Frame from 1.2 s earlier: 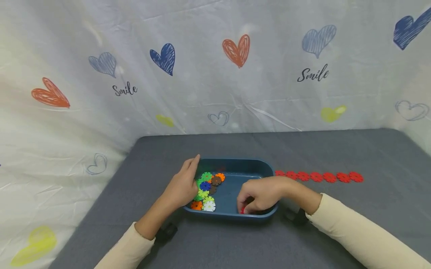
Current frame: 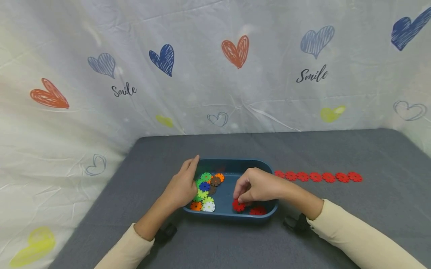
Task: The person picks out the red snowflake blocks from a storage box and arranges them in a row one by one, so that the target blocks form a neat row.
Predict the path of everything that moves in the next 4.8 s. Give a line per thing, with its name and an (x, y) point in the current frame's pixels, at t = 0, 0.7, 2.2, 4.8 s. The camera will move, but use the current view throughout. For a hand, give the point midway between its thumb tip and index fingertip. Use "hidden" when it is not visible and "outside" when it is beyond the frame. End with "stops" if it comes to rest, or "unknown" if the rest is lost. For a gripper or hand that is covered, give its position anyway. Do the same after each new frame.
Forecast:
red snowflake block: (239, 205) (237, 201) (269, 178) hidden
right hand: (237, 202) (236, 196) (270, 173) unknown

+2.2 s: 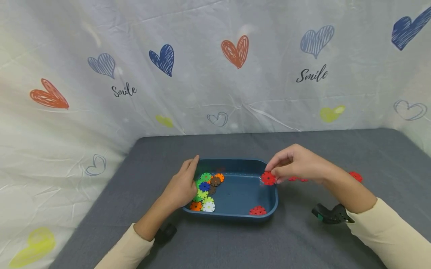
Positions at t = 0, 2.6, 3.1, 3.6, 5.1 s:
red snowflake block: (269, 178) hidden (368, 175) stops

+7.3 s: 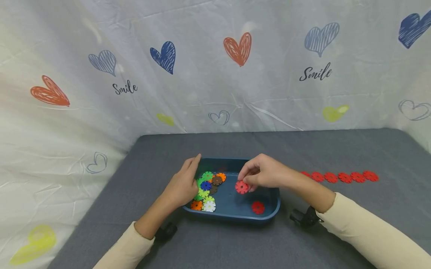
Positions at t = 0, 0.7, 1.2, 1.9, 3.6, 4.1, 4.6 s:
red snowflake block: (242, 187) (267, 176) (290, 173) (325, 167) hidden hidden (384, 175)
right hand: (241, 182) (268, 171) (291, 167) (326, 163) unknown

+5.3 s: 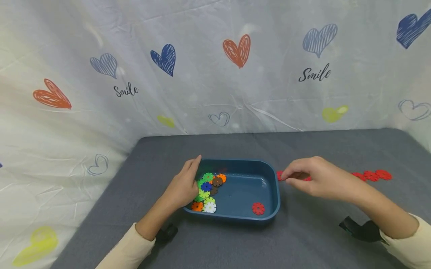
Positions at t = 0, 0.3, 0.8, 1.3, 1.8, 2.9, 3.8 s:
red snowflake block: (259, 208) (259, 208) (254, 212) hidden hidden (252, 188) (295, 177)
right hand: (284, 184) (256, 201) (254, 214) (258, 215) (250, 216) (250, 184) (295, 172)

